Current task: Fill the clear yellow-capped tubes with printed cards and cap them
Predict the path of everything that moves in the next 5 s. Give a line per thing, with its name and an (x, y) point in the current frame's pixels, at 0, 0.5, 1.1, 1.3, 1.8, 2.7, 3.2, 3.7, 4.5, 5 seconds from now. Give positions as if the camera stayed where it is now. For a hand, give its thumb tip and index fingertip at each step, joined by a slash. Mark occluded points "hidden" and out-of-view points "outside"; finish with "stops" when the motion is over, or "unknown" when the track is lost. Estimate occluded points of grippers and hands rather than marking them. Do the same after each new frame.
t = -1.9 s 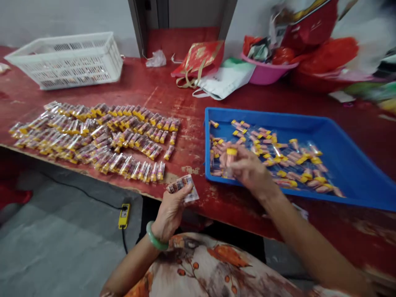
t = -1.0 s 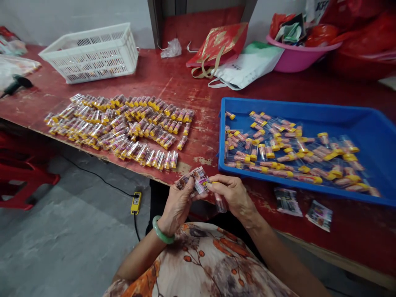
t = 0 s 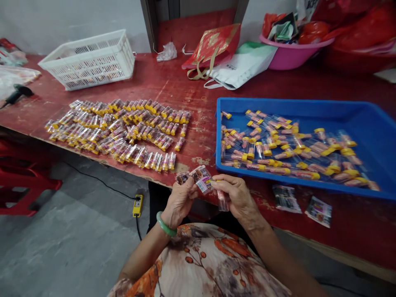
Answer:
stack of printed cards: (184, 177) (188, 181) (179, 175) (181, 175) (184, 176) (185, 181) (186, 182) (185, 181) (193, 184) (196, 188)
clear yellow-capped tube: (222, 197) (220, 199) (224, 198) (223, 199) (235, 192) (231, 196) (221, 197) (210, 192) (211, 189) (212, 188)
printed card sleeve: (203, 180) (205, 181) (207, 178) (205, 179) (202, 176) (201, 182) (204, 183) (203, 183) (209, 185) (211, 185)
left hand: (194, 177)/(192, 179) (199, 176)/(202, 174) (189, 174)/(191, 173) (194, 174)/(193, 179) (204, 175)/(192, 183) (201, 177)/(193, 186) (201, 177)/(196, 185) (199, 176)/(195, 185) (210, 188)/(202, 192) (214, 192)/(207, 194)
right hand: (210, 183)/(210, 183) (210, 183)/(209, 185) (217, 182)/(215, 182) (213, 182)/(212, 184) (238, 190)/(237, 185) (234, 198)/(241, 193) (219, 202)/(226, 198) (214, 206)/(213, 205) (211, 203)/(222, 186) (212, 197)/(220, 185)

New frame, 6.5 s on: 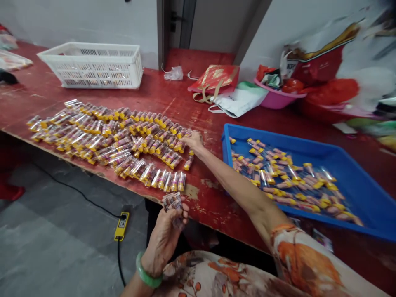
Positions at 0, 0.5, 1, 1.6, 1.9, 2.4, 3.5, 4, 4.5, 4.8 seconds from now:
stack of printed cards: (173, 203) (190, 204) (208, 203) (206, 204) (205, 203) (208, 205) (221, 212) (219, 212) (214, 212) (208, 212)
clear yellow-capped tube: (232, 140) (234, 140) (250, 204) (246, 211) (251, 235) (244, 231) (240, 216) (237, 215) (231, 214) (222, 213)
left hand: (184, 209)/(182, 201) (201, 201)/(195, 198) (224, 202)/(217, 197) (226, 207)/(215, 196) (227, 205)/(217, 197) (230, 209)/(219, 199) (245, 226)/(235, 215) (244, 227)/(235, 217) (239, 226)/(229, 212) (234, 229)/(225, 213)
right hand: (185, 134)/(189, 138) (229, 139)/(232, 140) (252, 206)/(258, 203) (241, 218)/(244, 211) (248, 238)/(250, 229) (242, 236)/(248, 227) (253, 229)/(253, 226) (249, 229)/(249, 226) (244, 230)/(243, 220) (220, 208)/(218, 196)

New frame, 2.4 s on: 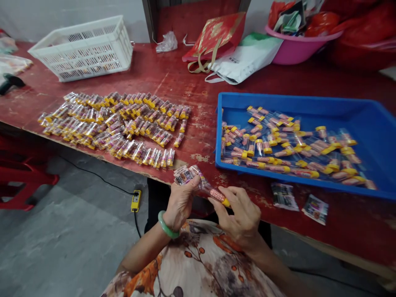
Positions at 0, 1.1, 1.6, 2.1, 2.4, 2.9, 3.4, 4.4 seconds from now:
stack of printed cards: (183, 175) (195, 180) (193, 180) (189, 180) (183, 180) (157, 176) (170, 178) (180, 171)
clear yellow-capped tube: (215, 194) (211, 182) (209, 181) (204, 181) (197, 180) hidden hidden hidden
clear yellow-capped tube: hidden hidden hidden hidden hidden hidden (217, 109) (204, 187)
left hand: (201, 176)/(196, 169) (213, 190)/(209, 182) (212, 190)/(209, 183) (208, 189)/(204, 180) (202, 192)/(200, 181) (157, 169)/(165, 170) (174, 173)/(176, 172) (193, 174)/(190, 169)
right hand: (215, 199)/(216, 190) (221, 192)/(219, 189) (220, 193)/(216, 189) (215, 194)/(213, 185) (194, 176)/(196, 167) unknown

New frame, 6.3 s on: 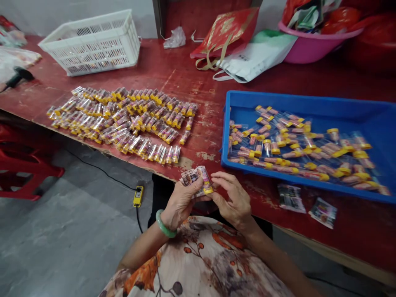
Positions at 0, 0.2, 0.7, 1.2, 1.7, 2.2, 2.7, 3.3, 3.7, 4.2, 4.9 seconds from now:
stack of printed cards: (189, 177) (189, 178) (190, 180) (185, 177) (160, 173) (172, 169) (197, 173) (196, 173) (189, 178) stops
clear yellow-capped tube: (205, 181) (205, 180) (205, 181) (198, 180) (166, 128) hidden hidden hidden hidden hidden hidden
clear yellow-capped tube: hidden hidden hidden hidden hidden hidden (252, 125) (214, 197) (214, 193) (231, 193) (227, 198)
left hand: (203, 178)/(203, 174) (206, 180)/(205, 176) (206, 182)/(205, 180) (201, 182)/(202, 176) (161, 165)/(167, 167) (180, 167)/(180, 165) (208, 170)/(203, 167) (209, 177)/(206, 172) (201, 179)/(197, 172) (204, 177)/(197, 171) (205, 175)/(200, 173)
right hand: (214, 191)/(211, 180) (214, 192)/(212, 182) (214, 191)/(209, 185) (197, 175)/(199, 167) (159, 122)/(165, 124) (248, 124)/(240, 124) (256, 123)/(249, 125) (209, 182)/(209, 190) (212, 180)/(211, 184) (235, 196)/(234, 189) (231, 206)/(232, 199)

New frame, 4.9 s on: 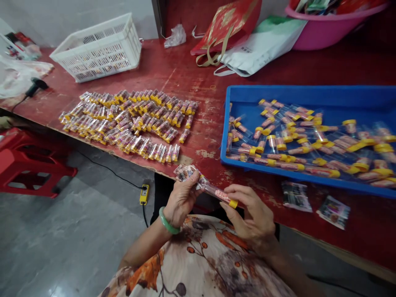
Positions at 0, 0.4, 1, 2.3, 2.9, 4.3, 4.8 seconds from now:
stack of printed cards: (184, 172) (186, 173) (185, 174) (185, 173) (188, 175) (195, 181) (187, 179)
clear yellow-capped tube: (222, 196) (216, 196) (213, 191) (225, 192) (216, 192) (209, 185) (199, 183)
left hand: (200, 172)/(197, 171) (200, 172)/(198, 171) (198, 169)/(197, 172) (198, 171)/(197, 171) (203, 176)/(202, 171) (211, 188)/(210, 181) (201, 184)/(203, 179)
right hand: (226, 203)/(226, 196) (220, 207)/(219, 203) (220, 209)/(215, 204) (226, 197)/(226, 192) (215, 202)/(213, 193) (215, 194)/(217, 192) (205, 179)/(206, 169)

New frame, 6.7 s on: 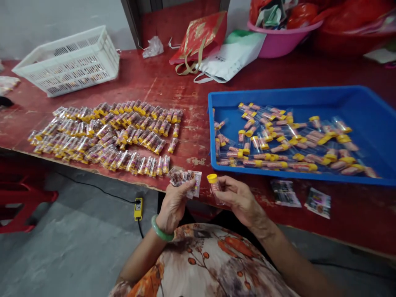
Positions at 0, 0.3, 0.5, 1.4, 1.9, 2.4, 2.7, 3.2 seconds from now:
stack of printed cards: (184, 180) (180, 184) (179, 189) (184, 191) (177, 190) (181, 190) stops
clear yellow-capped tube: (215, 187) (217, 197) (212, 200) (209, 208) (220, 202) (219, 209) (215, 211) (201, 196)
left hand: (196, 179)/(193, 173) (193, 185)/(190, 178) (192, 188)/(188, 183) (200, 190)/(196, 187) (191, 187)/(191, 184) (195, 186)/(192, 187) (195, 187)/(192, 188) (198, 193)/(196, 188)
right hand: (216, 194)/(212, 185) (216, 194)/(211, 183) (209, 194)/(203, 186) (205, 199)/(205, 200) (216, 198)/(219, 197) (219, 216)/(224, 211) (216, 216)/(221, 212) (211, 213)/(205, 203)

